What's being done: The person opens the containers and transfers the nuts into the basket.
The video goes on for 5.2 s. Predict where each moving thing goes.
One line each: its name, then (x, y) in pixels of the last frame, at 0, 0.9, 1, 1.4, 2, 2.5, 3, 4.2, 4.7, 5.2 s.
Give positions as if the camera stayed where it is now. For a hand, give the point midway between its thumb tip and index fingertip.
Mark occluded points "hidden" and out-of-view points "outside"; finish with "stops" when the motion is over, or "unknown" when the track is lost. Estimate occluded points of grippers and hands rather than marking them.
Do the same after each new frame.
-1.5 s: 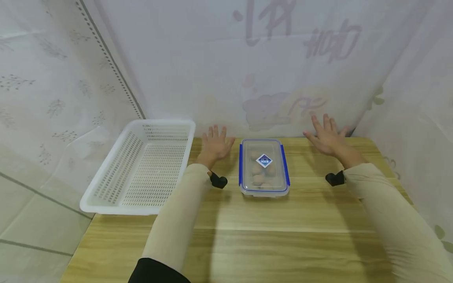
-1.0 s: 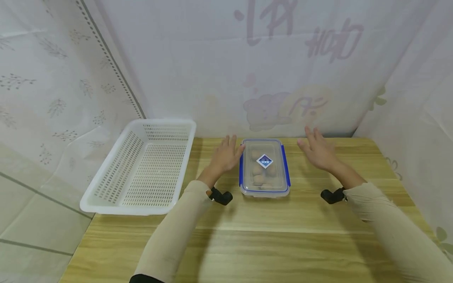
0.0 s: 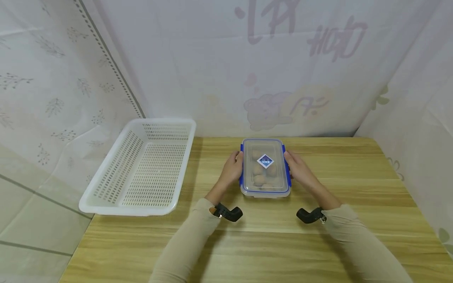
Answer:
right hand: (282, 151) (281, 156) (281, 156) (282, 157) (286, 156) (273, 155) (273, 156) (272, 156) (279, 163) (276, 166)

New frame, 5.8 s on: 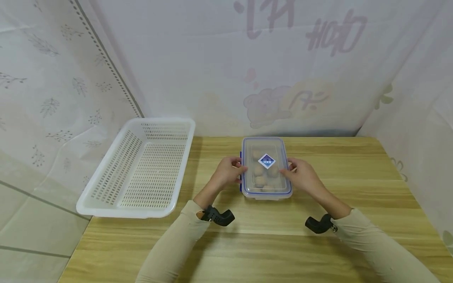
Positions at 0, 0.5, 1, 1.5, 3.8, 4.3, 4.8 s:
clear plastic lid with blue seal: (267, 165) (270, 156) (279, 142) (273, 138) hidden (339, 186) (337, 184)
left hand: (241, 165) (240, 150) (241, 140) (243, 134) unknown
right hand: (278, 165) (283, 150) (291, 142) (293, 138) unknown

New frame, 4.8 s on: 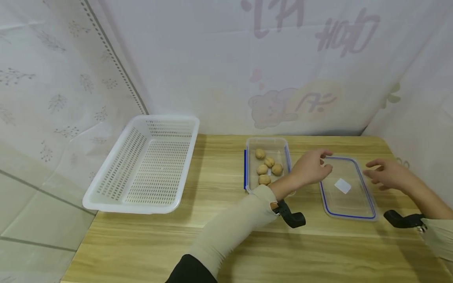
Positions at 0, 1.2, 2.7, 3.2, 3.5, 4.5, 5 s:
walnut: (260, 154) hidden hidden (266, 152) (270, 147) (262, 114) (226, 106)
left hand: (326, 160) (267, 151) (261, 152) (263, 149) (268, 144) (259, 110) (222, 103)

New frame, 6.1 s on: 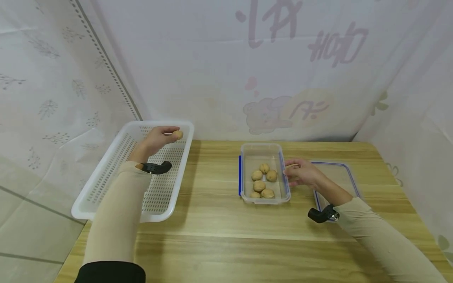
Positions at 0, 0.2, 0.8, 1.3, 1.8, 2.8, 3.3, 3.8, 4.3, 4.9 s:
walnut: (178, 134) (180, 141) (180, 146) stops
left hand: (171, 132) (174, 138) (175, 145) (176, 147) (168, 136) (202, 126) (235, 135) (257, 144) (263, 152) (264, 164)

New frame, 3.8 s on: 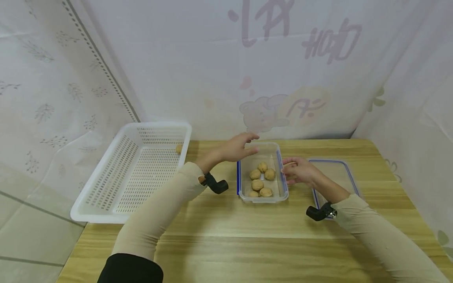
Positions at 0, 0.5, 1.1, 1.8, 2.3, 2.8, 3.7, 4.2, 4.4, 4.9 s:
walnut: (263, 167) (263, 167) (263, 167) (265, 167) (265, 166) (266, 161) (260, 141) (240, 127) (231, 123) (204, 119)
left hand: (254, 143) (260, 151) (262, 163) (261, 165) (262, 165) (263, 161) (259, 139) (237, 126) (228, 122) (200, 117)

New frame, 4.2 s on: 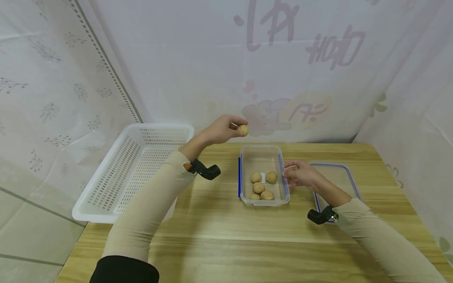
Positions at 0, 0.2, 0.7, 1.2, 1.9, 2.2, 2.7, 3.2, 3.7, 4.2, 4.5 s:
walnut: (243, 130) (234, 126) (207, 121) (182, 124) (171, 140) (171, 146) (173, 150) stops
left hand: (240, 129) (230, 124) (203, 119) (176, 123) (164, 138) (164, 144) (166, 147) (165, 147) (161, 140) (161, 131) (168, 129)

